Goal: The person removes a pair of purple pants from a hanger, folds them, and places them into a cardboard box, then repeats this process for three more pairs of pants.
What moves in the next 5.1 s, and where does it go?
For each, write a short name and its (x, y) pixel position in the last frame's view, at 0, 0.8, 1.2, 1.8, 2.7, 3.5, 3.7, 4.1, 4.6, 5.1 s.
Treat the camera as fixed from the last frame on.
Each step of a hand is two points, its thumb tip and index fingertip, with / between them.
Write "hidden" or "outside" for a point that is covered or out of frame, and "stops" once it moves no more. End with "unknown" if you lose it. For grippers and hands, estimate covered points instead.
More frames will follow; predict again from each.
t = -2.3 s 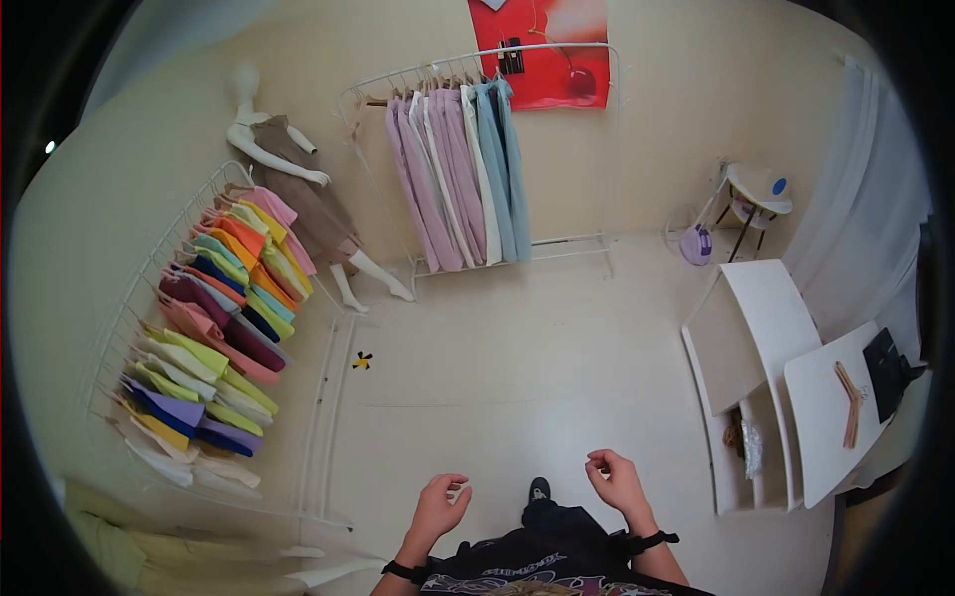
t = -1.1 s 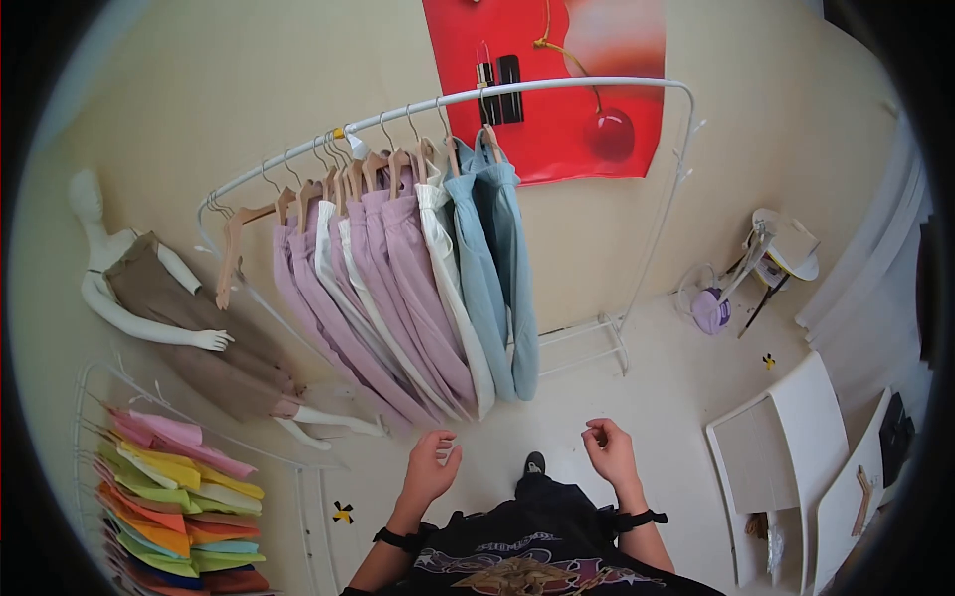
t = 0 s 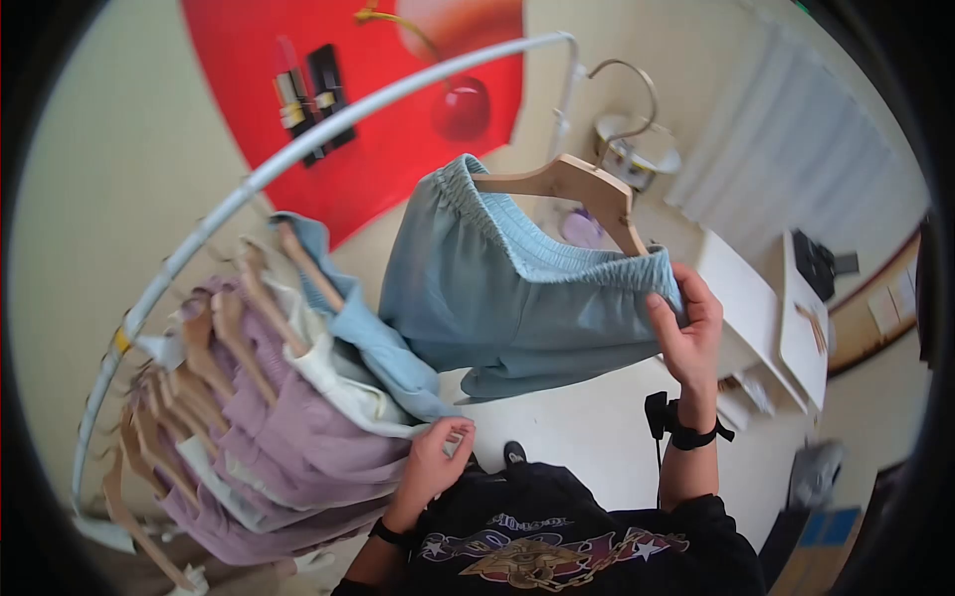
light blue pants: (515, 298) (607, 464) (646, 481) (715, 491) (754, 397) (753, 395) (757, 395) (758, 393) (744, 390) (768, 418)
wooden hanger: (575, 182) (737, 477) (782, 502) (852, 486) (843, 361) (815, 310) (808, 312) (823, 304) hidden hidden
left hand: (471, 435)/(468, 426) (704, 441)/(700, 438) (769, 443)/(765, 445) (821, 431)/(818, 433) (837, 360)/(838, 358) (837, 333)/(834, 331) (838, 331)/(835, 329) (840, 331)/(837, 329) (844, 332)/(843, 330) (837, 362)/(837, 358)
right hand: (646, 297)/(651, 268) (733, 505)/(748, 495) (772, 513)/(773, 515) (839, 497)/(836, 497) (838, 372)/(843, 369) (816, 318)/(817, 311) (810, 319)/(810, 313) (821, 322)/(822, 310) (826, 356)/(826, 351) (852, 387)/(855, 384)

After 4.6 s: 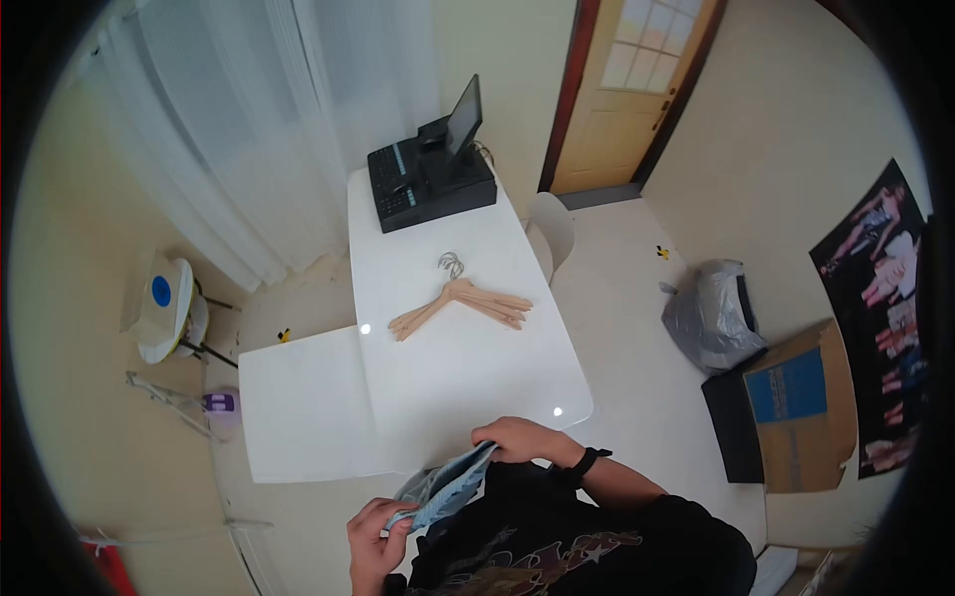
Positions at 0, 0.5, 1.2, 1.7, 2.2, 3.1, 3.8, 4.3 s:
light blue pants: (445, 489) (511, 567) (556, 583) (561, 572) (552, 565) outside (524, 568) (533, 557)
left hand: (415, 517)/(412, 505) (455, 565)/(458, 548) (481, 584)/(484, 577) (533, 575)/(515, 553) (555, 560)/(550, 542) outside (510, 572)/(505, 565) (528, 551)/(525, 554)
right hand: (485, 456)/(479, 446) (563, 573)/(573, 560) (626, 575)/(619, 570) (604, 568)/(607, 549) (562, 553)/(563, 541) (512, 583)/(492, 585) (547, 568)/(554, 559) (529, 588)/(536, 554)

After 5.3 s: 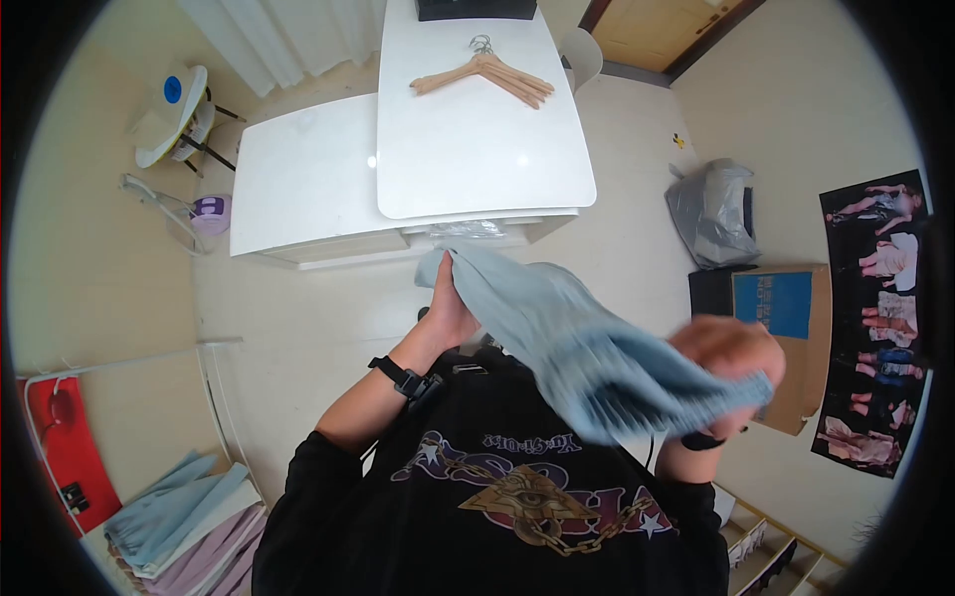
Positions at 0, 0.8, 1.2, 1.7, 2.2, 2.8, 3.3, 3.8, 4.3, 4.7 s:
light blue pants: (582, 350) (708, 355) (627, 367) (689, 346) (779, 383) (828, 352) (863, 334) (841, 318) (807, 308) (794, 306)
left hand: (446, 250)/(502, 260) (592, 339)/(607, 346) (626, 311)/(647, 328) (695, 292)/(702, 311) (787, 345)/(775, 356) (828, 331)/(816, 336) unknown
right hand: (693, 395)/(710, 365) (821, 354)/(814, 332) (661, 327)/(644, 327) (692, 394)/(655, 378) (768, 434)/(753, 392) (820, 367)/(820, 365) (854, 352)/(859, 348) (838, 326)/(835, 325) (798, 323)/(795, 333) (781, 314)/(794, 306)

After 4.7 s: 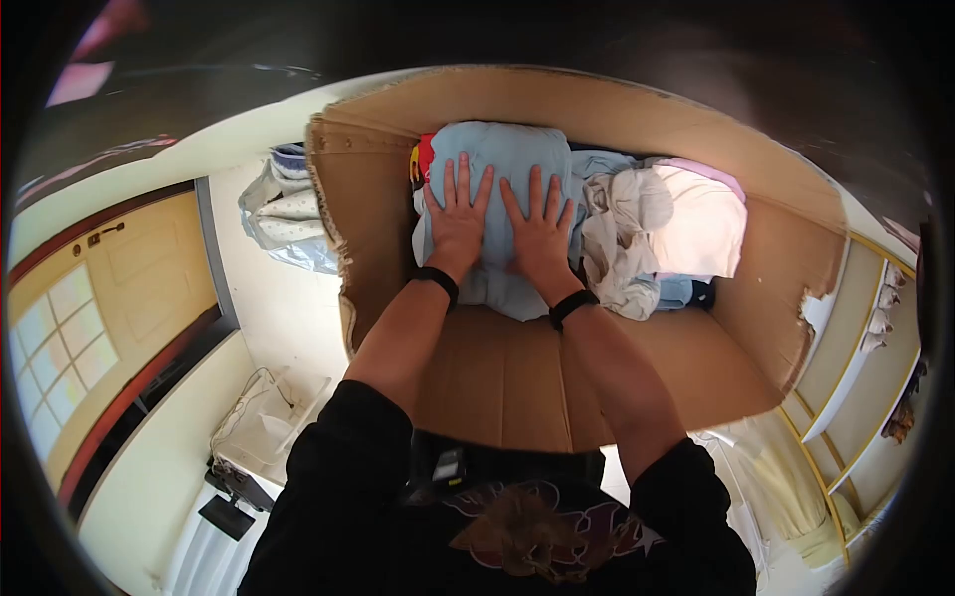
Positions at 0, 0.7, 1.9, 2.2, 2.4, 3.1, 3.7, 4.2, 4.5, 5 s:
light blue pants: (500, 209) (461, 338) hidden hidden hidden hidden hidden hidden hidden hidden
light blue pants: hidden hidden (526, 595) (526, 595) (526, 595) (526, 595) (514, 595) outside outside (498, 563)
left hand: (470, 229)/(489, 165) (453, 395)/(421, 357) (546, 581)/(548, 577) outside/(553, 594) (561, 589)/(563, 586) outside outside outside outside outside
right hand: (511, 262)/(506, 179) (537, 364)/(535, 306) outside/(501, 595) outside outside outside outside outside outside outside

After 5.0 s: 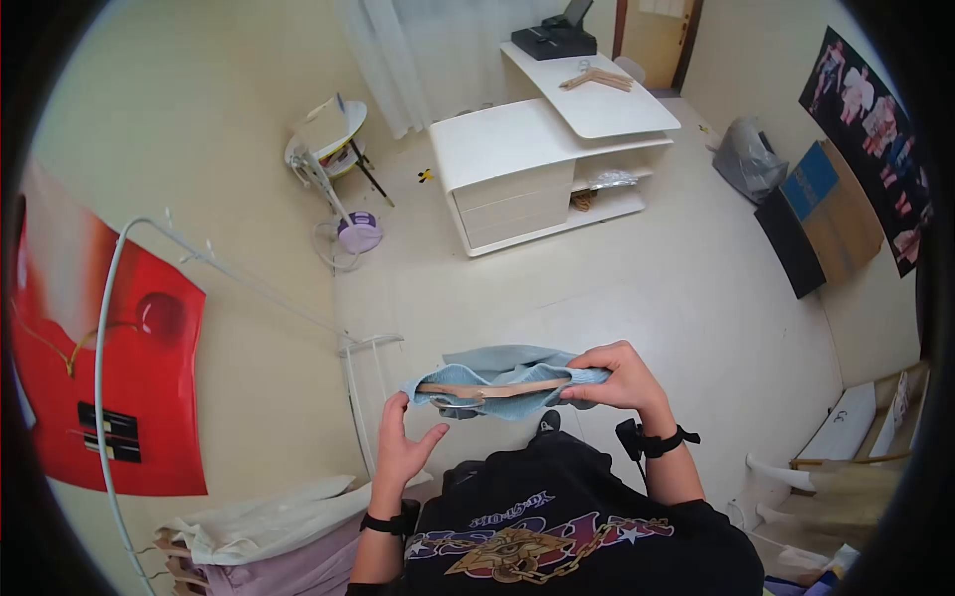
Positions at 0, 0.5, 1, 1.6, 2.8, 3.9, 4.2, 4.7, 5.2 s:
light blue pants: (500, 380) (569, 383) (623, 341) (624, 267) (612, 203) (633, 205) stops
wooden hanger: (492, 390) (592, 305) (677, 223) (699, 116) (603, 61) (577, 79) (574, 80) (564, 71) (564, 64)
stack of wooden hangers: (594, 76) (594, 76) (594, 76) (594, 76) (594, 76) (594, 76) (574, 72) (563, 67) (565, 65)
left hand: (438, 423)/(410, 394) (524, 312)/(528, 302) (611, 207)/(618, 210) (647, 149)/(649, 151) (627, 73)/(624, 71) (630, 79)/(625, 78) stops
right hand: (565, 395)/(569, 377) (629, 347)/(634, 336) (682, 251)/(682, 250) (703, 134)/(699, 132) (607, 69)/(606, 63) (592, 90)/(591, 82) (591, 89)/(591, 85) (580, 73)/(578, 74) (579, 71)/(579, 59)

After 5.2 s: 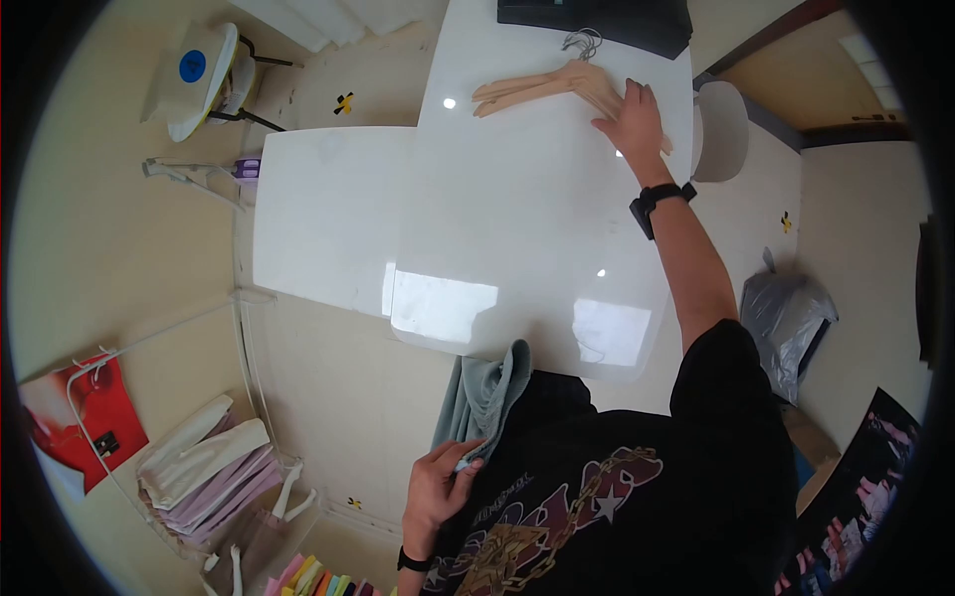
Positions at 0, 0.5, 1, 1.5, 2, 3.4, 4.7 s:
light blue pants: (485, 399) (475, 443) (460, 526) (506, 551) (545, 548) (526, 541) (535, 533)
left hand: (478, 458)/(480, 442) (451, 509)/(457, 493) (392, 510)/(399, 498) (445, 539)/(448, 521) (527, 515)/(523, 492) (522, 533)/(517, 519) (521, 506)/(529, 485)
right hand: (599, 121)/(625, 86) (516, 438)/(492, 399) (509, 564)/(507, 531) (558, 564)/(560, 555) (548, 590)/(552, 579) (539, 552)/(547, 539) (572, 555)/(576, 549)

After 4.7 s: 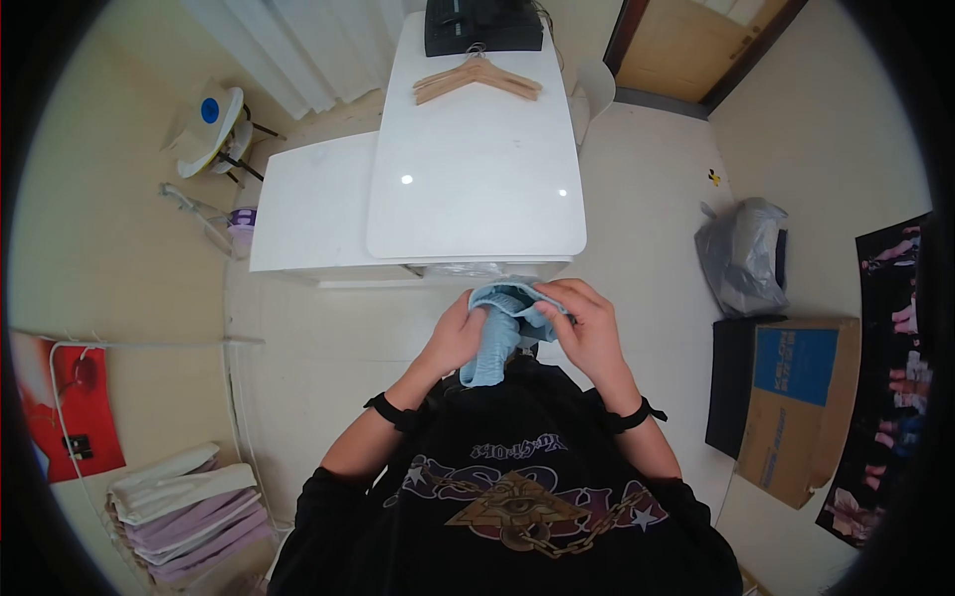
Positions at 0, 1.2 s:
light blue pants: (504, 325) (450, 257)
left hand: (483, 311)/(487, 292) (419, 294)/(464, 306)
right hand: (545, 302)/(543, 287) (491, 282)/(478, 268)

